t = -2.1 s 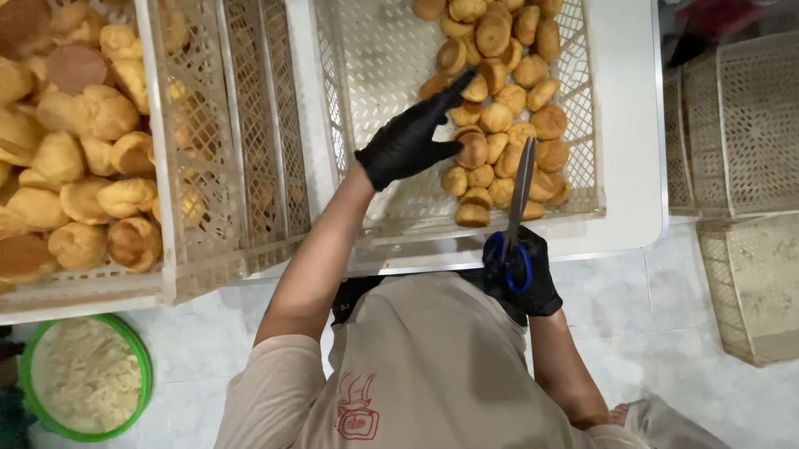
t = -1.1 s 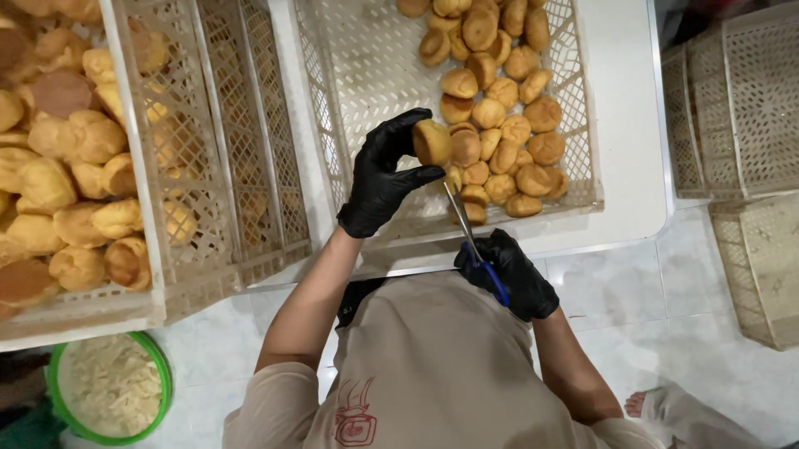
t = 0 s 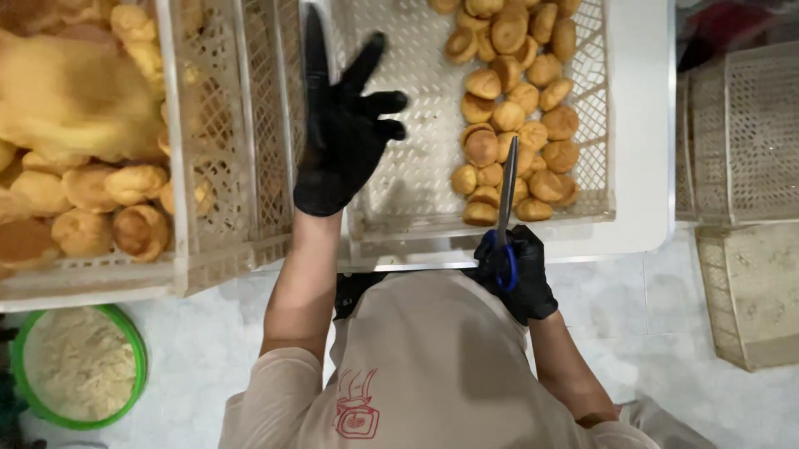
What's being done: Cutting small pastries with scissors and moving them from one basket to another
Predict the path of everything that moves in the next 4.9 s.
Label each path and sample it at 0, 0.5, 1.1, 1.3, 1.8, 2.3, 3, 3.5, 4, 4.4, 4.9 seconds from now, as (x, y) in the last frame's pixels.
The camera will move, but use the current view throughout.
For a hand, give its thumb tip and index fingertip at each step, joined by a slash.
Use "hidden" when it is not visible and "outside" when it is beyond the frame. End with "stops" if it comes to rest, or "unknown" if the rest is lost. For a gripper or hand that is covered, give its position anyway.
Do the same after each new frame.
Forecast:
blue-handled scissors: (503, 224) (529, 220) (474, 246) (469, 247) (475, 225) (517, 220) (497, 225) (476, 244) (465, 233) (511, 209) (519, 208)
round golden pastry: (316, 165) (132, 137) stops
round golden pastry: hidden (479, 133) (441, 145) (447, 169) (438, 188) hidden hidden hidden hidden hidden hidden
round golden pastry: (464, 180) (464, 180) (464, 180) (464, 180) (464, 180) (464, 180) (456, 148) (433, 149) (447, 191) hidden hidden
round golden pastry: hidden hidden hidden hidden hidden hidden hidden hidden hidden (431, 177) (468, 164)
left hand: (388, 125)/(309, 28) (481, 165)/(492, 127) (456, 176)/(434, 112) (459, 199)/(444, 137) (445, 207)/(440, 157) (472, 166)/(486, 127) (469, 177)/(457, 115) (450, 179)/(430, 116) (461, 222)/(452, 146) (442, 143)/(383, 25) (477, 181)/(476, 133)
right hand: (509, 229)/(491, 245) (495, 237)/(501, 251) (483, 252)/(483, 257) (472, 248)/(470, 253) (476, 232)/(489, 243) (478, 244)/(491, 245) (500, 225)/(490, 235) (476, 252)/(471, 253) (457, 264)/(471, 256) (506, 228)/(504, 228) (513, 224)/(521, 234)

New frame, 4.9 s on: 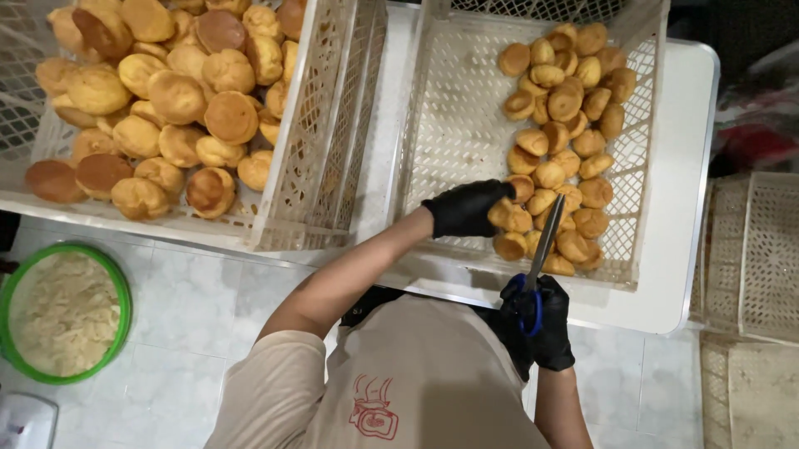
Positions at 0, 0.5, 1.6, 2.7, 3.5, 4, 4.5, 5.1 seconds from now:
blue-handled scissors: (538, 264) (490, 286) (523, 270) (566, 220) (573, 215) (509, 279) (470, 285) (470, 295)
round golden pastry: (502, 212) (472, 182) hidden hidden hidden hidden hidden hidden
round golden pastry: hidden hidden hidden hidden (559, 116) (486, 186) (459, 185) (469, 225)
left hand: (505, 230)/(513, 187) (480, 212)/(467, 149) (436, 152)/(364, 46) (568, 105)/(564, 85) (560, 133)/(583, 101) (500, 182)/(500, 151) (465, 186)/(464, 154) (471, 228)/(478, 197)
right hand: (529, 278)/(536, 289) (514, 302)/(515, 308) (529, 281)/(523, 296) (552, 237)/(567, 239) (570, 226)/(577, 251) (523, 282)/(525, 300) (492, 282)/(472, 293) (475, 283)/(463, 291)

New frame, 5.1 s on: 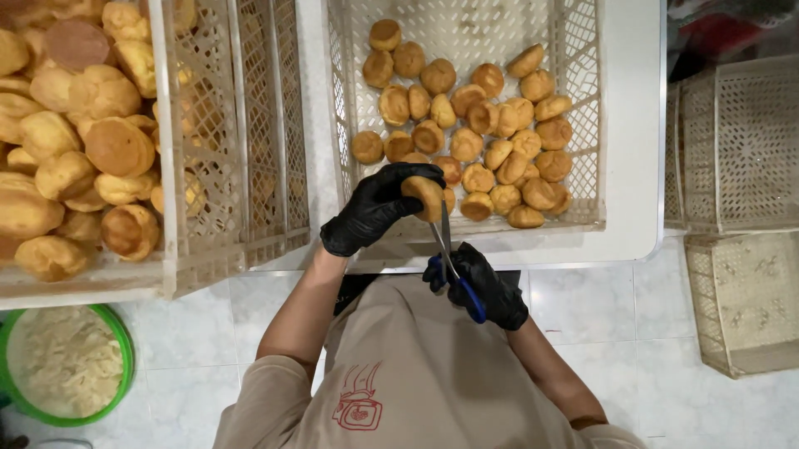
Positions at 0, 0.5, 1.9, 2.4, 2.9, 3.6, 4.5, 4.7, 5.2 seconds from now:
blue-handled scissors: (449, 259) (465, 247) (450, 255) (447, 257) (458, 249) (481, 230) (450, 250) (449, 253) (442, 260)
round golden pastry: hidden (422, 140) (403, 166) (430, 195) (421, 202) hidden hidden hidden hidden
round golden pastry: hidden hidden (383, 203) hidden hidden hidden (391, 163) (394, 164) (416, 202)
left hand: (426, 201)/(427, 165) (429, 213)/(435, 184) (400, 167)/(398, 132) (422, 198)/(427, 168) (413, 205)/(416, 167) (400, 215)/(396, 189) (395, 165)/(397, 126) (397, 168)/(399, 131) (427, 211)/(435, 178)
right hand: (452, 247)/(442, 257) (451, 261)/(448, 262) (455, 251)/(450, 262) (442, 246)/(441, 256) (440, 253)/(443, 261) (454, 246)/(461, 254) (483, 243)/(482, 254) (494, 248)/(494, 257) (490, 252)/(494, 257)

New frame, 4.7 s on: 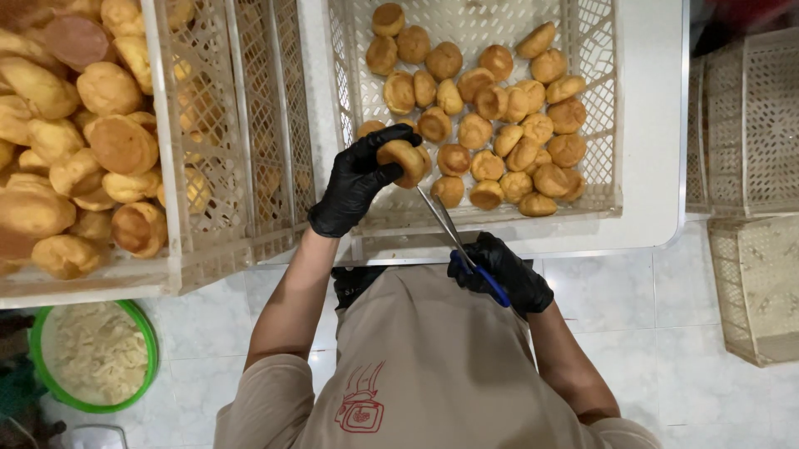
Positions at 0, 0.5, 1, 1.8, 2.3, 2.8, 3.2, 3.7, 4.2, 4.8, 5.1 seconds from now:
blue-handled scissors: (461, 248) (454, 256) (478, 237) (507, 223) (483, 236) (464, 245) (467, 239) (505, 221) (470, 241) (460, 247) (458, 247)
round golden pastry: (402, 162) (425, 201) (421, 201) hidden hidden hidden hidden hidden hidden hidden hidden
round golden pastry: (388, 19) (388, 19) (388, 19) (397, 23) (449, 156) (432, 168) (446, 203) hidden hidden hidden hidden
round golden pastry: hidden hidden hidden hidden hidden (420, 113) (420, 113) (420, 113) (431, 160) (428, 165) (436, 181)
left hand: (405, 167)/(407, 128) (437, 210)/(444, 176) (427, 215)/(434, 179) (412, 36)/(406, 16) (452, 177)/(439, 127) (444, 195)/(425, 143) (458, 227)/(451, 171) (427, 129)/(426, 87) (442, 185)/(433, 126) (439, 187)/(423, 137) (446, 204)/(439, 155)
right hand: (507, 242)/(508, 252) (503, 247)/(507, 252) (479, 240)/(487, 240) (511, 229)/(521, 247) (495, 242)/(511, 259) (492, 250)/(502, 267) (474, 247)/(482, 264) (492, 241)/(494, 259) (494, 244)/(491, 262) (487, 239)/(478, 259) (485, 239)/(473, 259)

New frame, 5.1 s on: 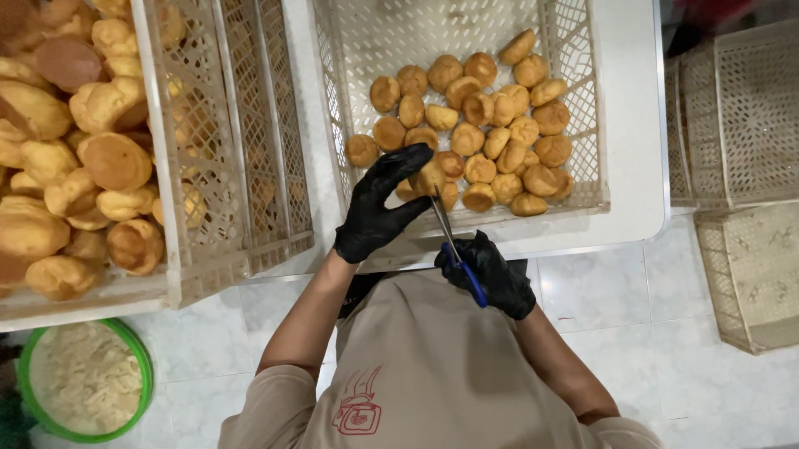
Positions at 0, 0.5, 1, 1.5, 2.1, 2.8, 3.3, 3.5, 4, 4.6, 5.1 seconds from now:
blue-handled scissors: (452, 246) (448, 251) (463, 235) (469, 226) (455, 243) (446, 239) (480, 226) (484, 226) (476, 235) (454, 253) (450, 263)
round golden pastry: (427, 176) (429, 191) (408, 192) hidden hidden hidden hidden hidden hidden hidden hidden
round golden pastry: (385, 94) (385, 94) (385, 94) (384, 85) (418, 145) (435, 195) hidden hidden hidden hidden hidden
round golden pastry: (411, 110) (411, 110) (411, 110) (411, 110) (411, 110) (411, 110) (411, 110) (410, 116) (422, 129) (402, 169) (422, 214)
left hand: (437, 200)/(428, 152) (443, 207)/(426, 157) (432, 201)/(420, 158) (393, 92)/(388, 39) (428, 168)/(400, 113) (447, 227)/(432, 151) (401, 143)/(303, 24) (406, 124)/(426, 67) (417, 129)/(435, 96) (419, 182)/(421, 142) (436, 232)/(450, 193)
right hand: (478, 236)/(467, 257) (470, 238)/(455, 260) (454, 244)/(457, 255) (449, 259)/(459, 252) (475, 232)/(450, 245) (451, 251)/(457, 257) (483, 231)/(476, 245) (492, 229)/(474, 244) (479, 239)/(472, 249) (463, 239)/(446, 260) (459, 243)/(441, 260)

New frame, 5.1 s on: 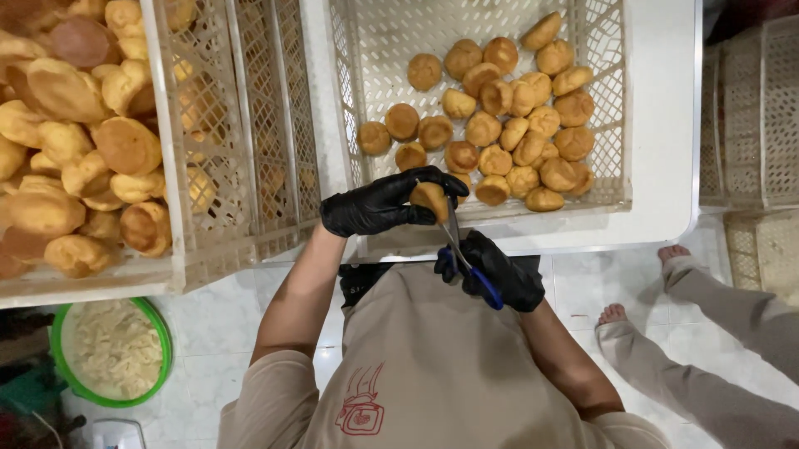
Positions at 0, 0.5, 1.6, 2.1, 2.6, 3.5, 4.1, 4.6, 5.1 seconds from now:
blue-handled scissors: (459, 252) (491, 224) (472, 238) (462, 246) (488, 225) (491, 225) (468, 244) (458, 245) (497, 218)
round golden pastry: (373, 138) (373, 138) (416, 159) (425, 187) (298, 133) hidden hidden hidden hidden
round golden pastry: (424, 71) (424, 71) (424, 71) (424, 71) (424, 71) (449, 124) (411, 165) (425, 205) hidden
left hand: (444, 219)/(460, 179) (391, 171)/(337, 80) (418, 156)/(418, 123) (429, 190)/(435, 164) (333, 122)/(326, 81) (439, 117)/(448, 83) (417, 171)/(426, 141) (434, 222)/(445, 194) (471, 113)/(465, 37)
right hand: (469, 232)/(451, 248) (493, 227)/(471, 241) (474, 232)/(465, 246) (476, 232)/(461, 252) (482, 232)/(480, 244) (501, 228)/(504, 241) (496, 242)/(506, 250) (475, 248)/(494, 251) (492, 234)/(502, 241)

